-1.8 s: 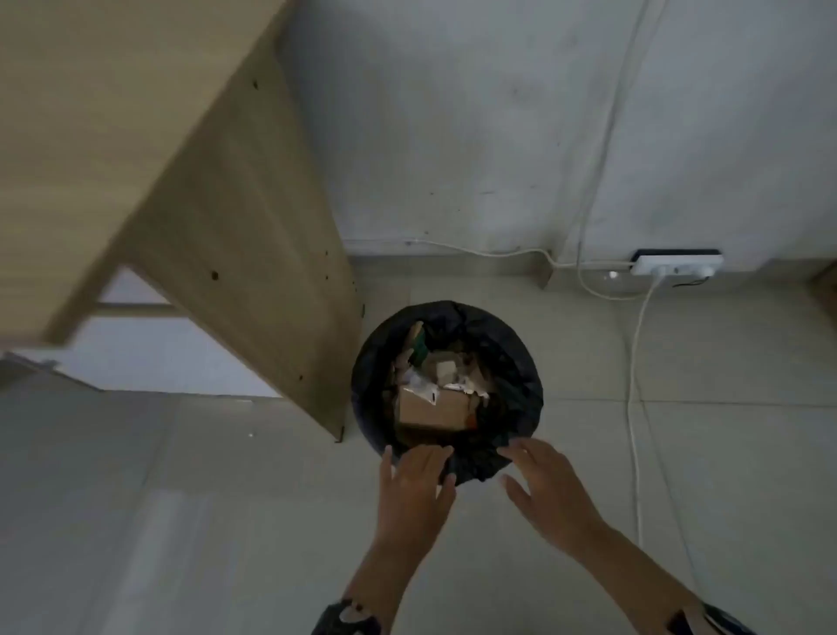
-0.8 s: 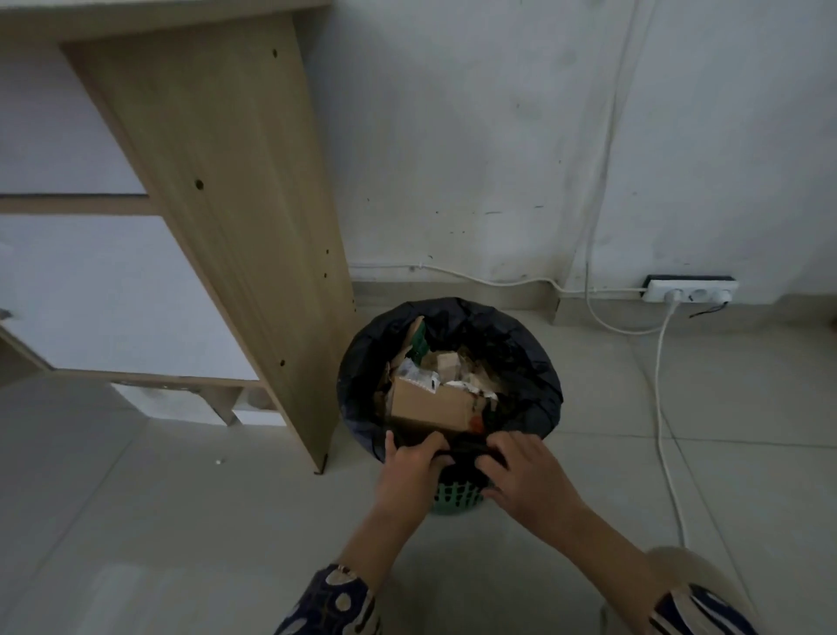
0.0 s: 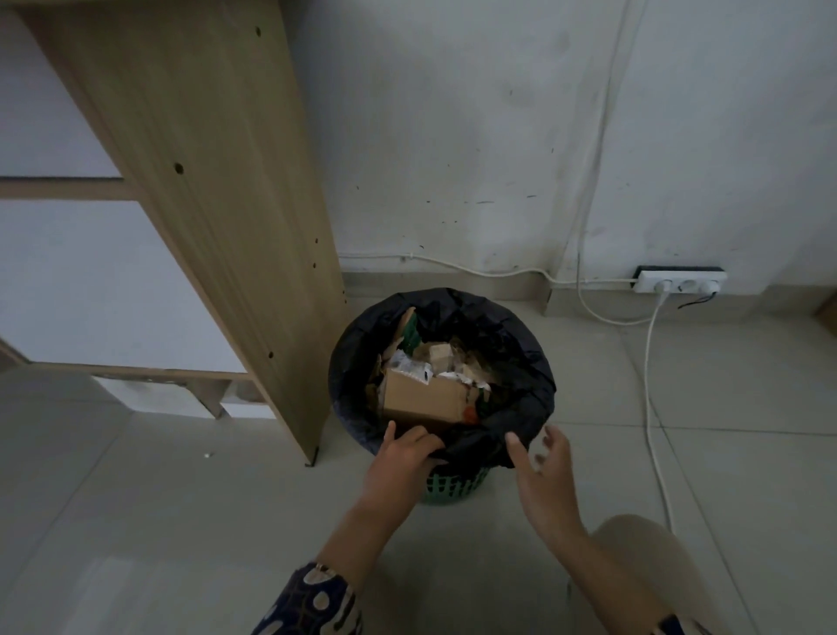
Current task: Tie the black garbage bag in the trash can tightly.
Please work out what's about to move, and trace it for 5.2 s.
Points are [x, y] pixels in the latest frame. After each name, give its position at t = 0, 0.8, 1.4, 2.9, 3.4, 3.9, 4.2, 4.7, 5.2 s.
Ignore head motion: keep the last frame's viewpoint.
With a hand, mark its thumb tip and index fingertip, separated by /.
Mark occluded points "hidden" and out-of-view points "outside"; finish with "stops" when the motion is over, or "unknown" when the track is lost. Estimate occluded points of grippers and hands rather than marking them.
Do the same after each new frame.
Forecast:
black garbage bag with red drawstring: [442, 380] [441, 383] [441, 389] [447, 386] [445, 377] [442, 368] [440, 349] [442, 339] [450, 379]
left hand: [434, 445]/[438, 434] [449, 446]/[438, 441] [443, 445]/[439, 437] [336, 362]/[329, 364] [340, 345]/[342, 349] [354, 318]/[341, 338] [364, 290]/[355, 288] [342, 276]/[336, 265] [321, 374]/[308, 382]
right hand: [509, 433]/[532, 424] [502, 432]/[490, 431] [477, 451]/[464, 453] [534, 328]/[539, 324] [507, 314]/[522, 318] [487, 297]/[497, 312] [477, 267]/[484, 260] [489, 260]/[494, 236] [544, 333]/[549, 328]

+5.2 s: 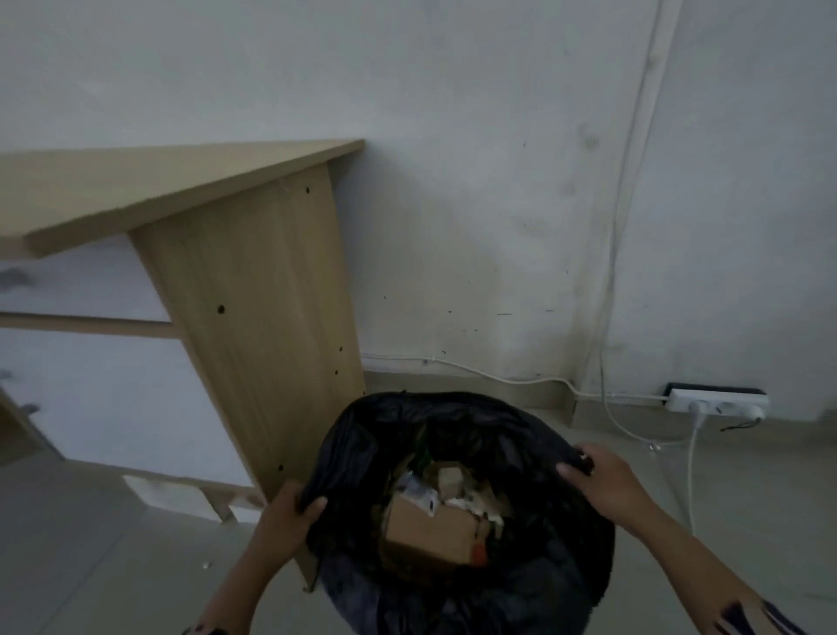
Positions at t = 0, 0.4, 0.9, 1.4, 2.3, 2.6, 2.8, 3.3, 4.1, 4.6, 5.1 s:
black garbage bag with red drawstring: [458, 511] [449, 537] [445, 542] [440, 508] [455, 508] [445, 492] [449, 503] [454, 468] [456, 478] [443, 489] [429, 494]
left hand: [325, 497]/[312, 504] [362, 560]/[351, 545] [345, 524]/[317, 496] [319, 496]/[282, 452] [419, 411]/[411, 420] [579, 535]/[544, 447] [539, 460]/[532, 442] [570, 324]/[523, 301] [459, 398]/[459, 394] [326, 383]/[325, 390] [276, 461]/[283, 482]
right hand: [557, 469]/[563, 462] [535, 531]/[556, 520] [550, 478]/[565, 445] [568, 455]/[588, 413] [560, 398]/[562, 390] [540, 371]/[567, 409] [534, 400]/[553, 413] [549, 264]/[544, 277] [651, 291]/[657, 302] [563, 349]/[589, 346] [440, 392]/[460, 360]

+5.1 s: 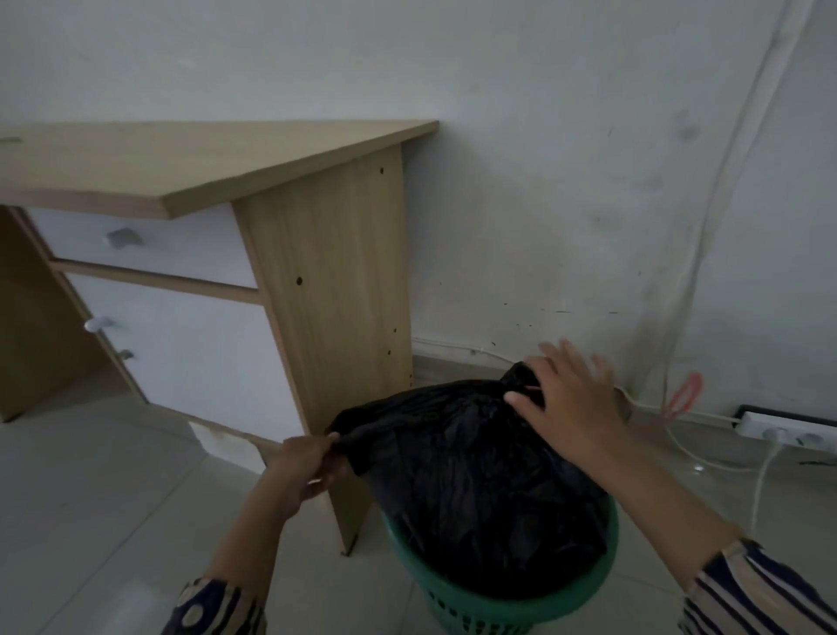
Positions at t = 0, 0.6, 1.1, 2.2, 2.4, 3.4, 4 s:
black garbage bag with red drawstring: [484, 484] [505, 475] [497, 495] [512, 493] [512, 495] [517, 495] [527, 503]
left hand: [336, 431]/[342, 451] [333, 363]/[341, 383] [372, 426]/[354, 410] [438, 426]/[417, 398] [460, 450]/[440, 413] [439, 425]/[437, 448] [493, 384]/[513, 386]
right hand: [505, 385]/[526, 355] [355, 426]/[359, 385] [419, 422]/[412, 411] [534, 402]/[528, 391] [536, 416]/[543, 416] [568, 399]/[574, 412] [507, 398]/[502, 405]

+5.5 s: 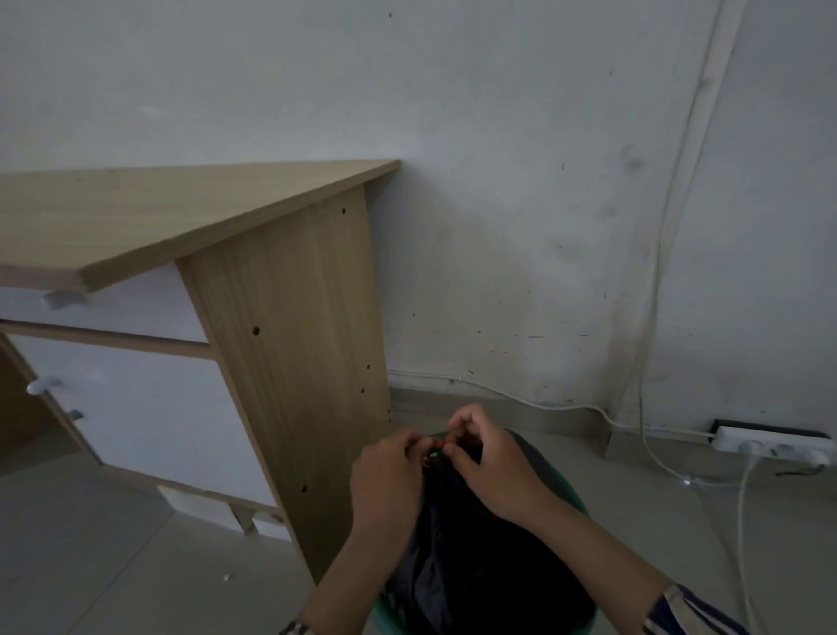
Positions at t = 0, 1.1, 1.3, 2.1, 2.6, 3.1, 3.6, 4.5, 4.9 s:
left hand: [422, 427]/[426, 430] [435, 417]/[448, 431] [430, 408]/[438, 424] [439, 421]/[447, 429] [401, 480]/[399, 488] [439, 485]/[423, 437] [459, 464]/[472, 485] [484, 493]/[474, 469] [462, 511]/[457, 484]
right hand: [444, 442]/[449, 435] [449, 412]/[453, 378] [450, 408]/[443, 376] [445, 413]/[440, 408] [545, 434]/[532, 415] [538, 436]/[535, 416] [470, 517]/[463, 455] [470, 509]/[465, 484] [470, 505]/[465, 485]

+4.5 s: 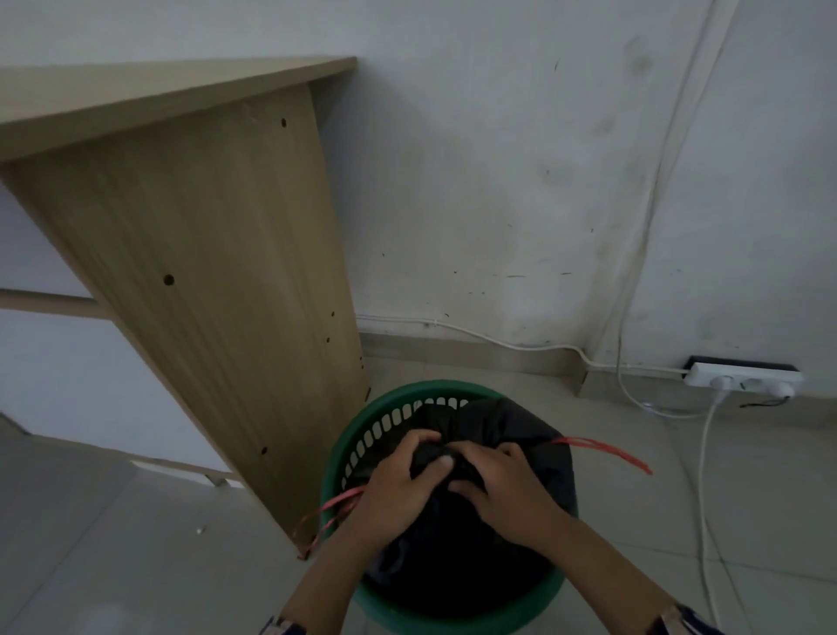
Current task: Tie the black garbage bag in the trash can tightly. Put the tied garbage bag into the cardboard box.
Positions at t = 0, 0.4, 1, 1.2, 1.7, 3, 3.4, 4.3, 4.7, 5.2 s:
black garbage bag with red drawstring: [464, 513] [463, 512] [448, 506] [446, 507] [449, 490] [453, 483] [448, 485] hidden hidden hidden
left hand: [458, 455]/[448, 428] [435, 470]/[430, 440] [424, 463]/[418, 449] [422, 461]/[409, 430] [424, 433]/[416, 427] [430, 364]/[432, 349] [423, 322]/[421, 323] outside unknown
right hand: [443, 472]/[438, 442] [443, 466]/[438, 443] [428, 481]/[429, 426] [433, 468]/[435, 428] [440, 430]/[446, 425] [456, 360]/[457, 353] [454, 312]/[458, 312] outside unknown

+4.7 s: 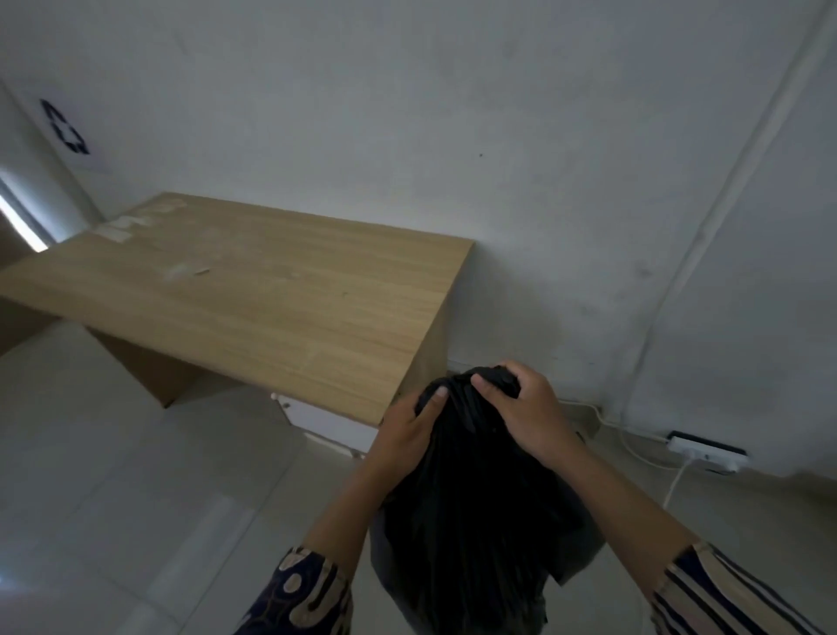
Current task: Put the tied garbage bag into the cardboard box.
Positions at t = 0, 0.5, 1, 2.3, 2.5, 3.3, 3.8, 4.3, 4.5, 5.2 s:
black garbage bag with red drawstring: [475, 511] [238, 531] [58, 460] outside outside outside [52, 231] [97, 257] [111, 275] [103, 270]
left hand: [446, 385]/[458, 397] [234, 410]/[256, 410] [42, 361]/[62, 364] outside outside outside [53, 205]/[62, 209] [102, 237]/[107, 243] [117, 258]/[121, 263] [102, 256]/[110, 253]
right hand: [471, 372]/[478, 384] [249, 395]/[267, 407] [49, 345]/[80, 360] outside outside outside [59, 201]/[61, 207] [108, 236]/[109, 241] [124, 256]/[124, 261] [113, 257]/[125, 258]

